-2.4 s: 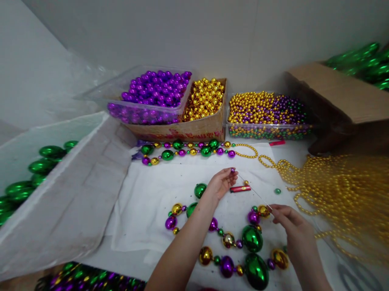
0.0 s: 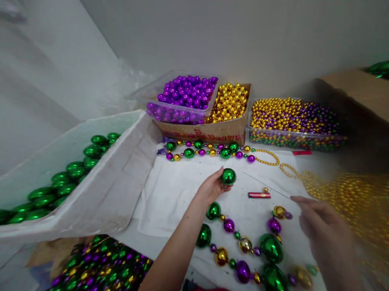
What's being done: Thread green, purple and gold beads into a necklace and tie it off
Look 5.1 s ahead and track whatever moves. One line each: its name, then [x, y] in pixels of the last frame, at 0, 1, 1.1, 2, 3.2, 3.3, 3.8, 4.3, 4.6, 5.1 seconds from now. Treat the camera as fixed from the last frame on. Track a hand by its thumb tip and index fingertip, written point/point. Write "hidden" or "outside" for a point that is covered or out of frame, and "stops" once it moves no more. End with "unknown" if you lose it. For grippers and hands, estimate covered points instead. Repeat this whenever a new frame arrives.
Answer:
long thin beading needle: [267, 185] [263, 195] [262, 195] [252, 194] [282, 179] [282, 181] [285, 177] [331, 167] [326, 165] [330, 169]
large green bead: [229, 176] [231, 181] [231, 181] [237, 183] [283, 199] [280, 200] [283, 201] [286, 200] stops
left hand: [225, 170]/[228, 175] [226, 173]/[235, 179] [226, 173]/[235, 179] [230, 176]/[239, 181] [281, 171]/[284, 176] [282, 172]/[285, 176] [289, 172]/[291, 177] [285, 185]/[286, 185] [278, 189]/[280, 190] [288, 193]/[292, 191]
right hand: [298, 205]/[303, 212] [297, 214]/[297, 211] [292, 212]/[291, 210] [265, 208]/[262, 207] [290, 197]/[288, 190] [287, 199]/[285, 193] [287, 193]/[284, 192] [302, 190]/[304, 192] [304, 188]/[306, 191] [309, 189]/[310, 195]

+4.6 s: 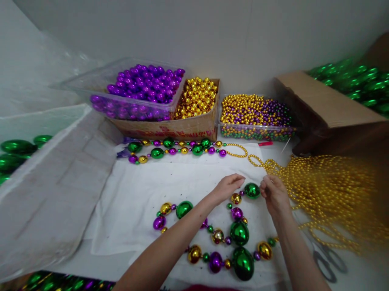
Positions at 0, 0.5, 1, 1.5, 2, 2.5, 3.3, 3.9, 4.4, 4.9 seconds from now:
green, purple and gold bead necklace strand: [218, 236] [217, 235] [217, 235] [217, 234] [218, 234] [218, 234] [216, 239] [209, 251] [200, 239] [206, 225]
long thin beading needle: [280, 155] [283, 158] [280, 168] [276, 176] [273, 181] [278, 181] [302, 165] [360, 101] [310, 149] [289, 169]
small purple bead: [241, 193] hidden hidden hidden hidden hidden hidden hidden [242, 204] [225, 202]
large green bead: [252, 191] [253, 191] [250, 190] [249, 190] [243, 188] [246, 187] [254, 183] [268, 185] [263, 200] [236, 203]
left hand: [245, 181]/[247, 182] [253, 183]/[256, 181] [251, 179]/[254, 179] [252, 176]/[254, 173] [254, 170]/[249, 170] [250, 170]/[246, 170] [256, 154]/[250, 156] [267, 198]/[270, 173] [215, 224]/[216, 213] [206, 214]/[205, 202]
right hand: [264, 177]/[267, 179] [268, 178]/[270, 183] [263, 178]/[264, 179] [257, 179]/[259, 180] [249, 181]/[249, 178] [256, 179]/[258, 176] [273, 173]/[269, 172] [287, 170]/[284, 173] unknown

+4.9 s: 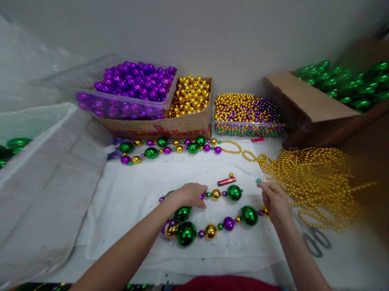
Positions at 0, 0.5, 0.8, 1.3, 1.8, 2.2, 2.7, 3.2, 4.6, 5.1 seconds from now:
long thin beading needle: [280, 161] [286, 158] [285, 154] [292, 151] [279, 154] [276, 152] [276, 161] [276, 164] [248, 177] [240, 187]
small purple bead: [224, 193] [242, 203] stops
large green bead: [234, 192] [255, 195] stops
small gold bead: [231, 175] [231, 175] [231, 175] [231, 175] [231, 175] [231, 175] [231, 175] [231, 175] [232, 173] [217, 167]
left hand: [205, 209]/[203, 198] [225, 181]/[224, 180] [235, 199]/[236, 195] [231, 207]/[234, 197] [235, 209]/[238, 201] [242, 245]/[245, 231] [236, 207]/[238, 203] [227, 176]/[229, 175] [231, 171]/[233, 173] [217, 169]/[219, 167]
right hand: [261, 184]/[260, 187] [271, 187]/[268, 190] [271, 185]/[267, 185] [274, 184]/[271, 186] [265, 181]/[262, 177] [266, 180]/[263, 178] [266, 185]/[265, 184] [269, 187]/[266, 186] [254, 190]/[251, 187] [253, 200]/[247, 194]

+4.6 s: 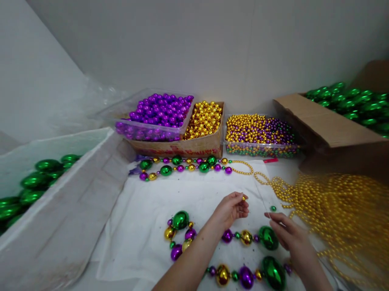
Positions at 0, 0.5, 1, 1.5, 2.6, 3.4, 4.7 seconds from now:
long thin beading needle: [261, 204] [253, 215] [243, 209] [243, 209] [244, 207] [252, 193] [250, 199]
small gold bead: [244, 198] [229, 190] [222, 188] [225, 187] [225, 187] [262, 208] [261, 216]
left hand: [243, 195]/[245, 198] [228, 191]/[230, 189] [221, 189]/[223, 188] [223, 189]/[223, 186] [224, 188]/[223, 185] [233, 176]/[233, 175] [231, 173]/[232, 172]
right hand: [269, 221]/[266, 216] [268, 232]/[261, 224] [264, 232]/[258, 226] [264, 232]/[258, 227] [266, 232]/[259, 225] [266, 217]/[266, 217] [265, 224]/[265, 225]

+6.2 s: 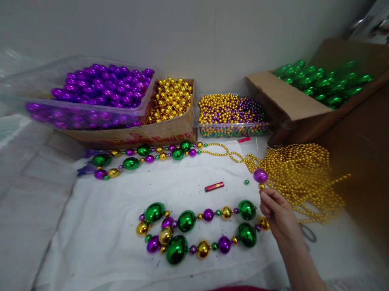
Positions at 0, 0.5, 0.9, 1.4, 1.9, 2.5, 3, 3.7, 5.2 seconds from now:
long thin beading needle: [258, 158] [260, 159] [264, 160] [233, 175] [227, 180] [227, 181] [223, 174] [228, 161] [253, 144]
large green bead: [247, 210] [247, 210] [247, 210] [247, 210] [247, 210] [247, 210] [239, 203] [244, 198] [231, 200]
small gold bead: [262, 187] [263, 188] [267, 190] [247, 195] [243, 200] [243, 200] [233, 185] [238, 182] hidden
medium purple bead: [260, 175] [262, 177] [266, 179] [241, 186] [236, 192] [236, 193] [227, 178] [233, 175] [234, 183]
small green bead: [246, 182] [246, 182] [248, 181] [221, 166] [212, 164] [212, 164] [220, 170] [229, 167] [236, 174]
right hand: [262, 194]/[263, 193] [265, 195]/[265, 195] [268, 198]/[267, 198] [250, 202]/[250, 205] [246, 207]/[246, 211] [247, 206]/[246, 210] [233, 188]/[237, 185] [243, 186]/[240, 178] [243, 158]/[243, 163]

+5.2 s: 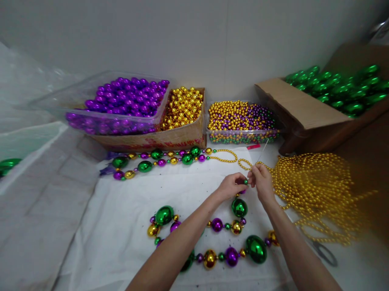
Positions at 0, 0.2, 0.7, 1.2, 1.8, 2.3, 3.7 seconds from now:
green, purple and gold bead necklace strand: [210, 238] [210, 239] [209, 240] [209, 239] [191, 240] [184, 236] [199, 235]
long thin beading needle: [263, 152] [266, 149] [264, 146] [277, 147] hidden hidden hidden
small purple bead: [243, 221] [243, 221] [240, 217] [239, 213] hidden hidden hidden
large green bead: [239, 208] [239, 208] [232, 207] [233, 203] [183, 193] [140, 192] [142, 247]
small gold bead: hidden hidden hidden [227, 196] [175, 187] [129, 186] [150, 239]
medium purple bead: [243, 191] [240, 190] [233, 190] [224, 189] [169, 179] [119, 180] [158, 232]
small green bead: [246, 182] [246, 181] [241, 189] [224, 179] [163, 170] [110, 173] hidden
left hand: [248, 188]/[248, 183] [251, 188]/[250, 184] [244, 195]/[245, 191] [233, 171]/[231, 174] [165, 155]/[163, 158] [114, 152]/[112, 155] [194, 207]/[192, 214]
right hand: [252, 166]/[253, 171] [254, 164]/[255, 169] [260, 163]/[261, 168] [266, 164]/[265, 169] [255, 192]/[256, 191] [204, 283]/[201, 265] [202, 205]/[204, 210]

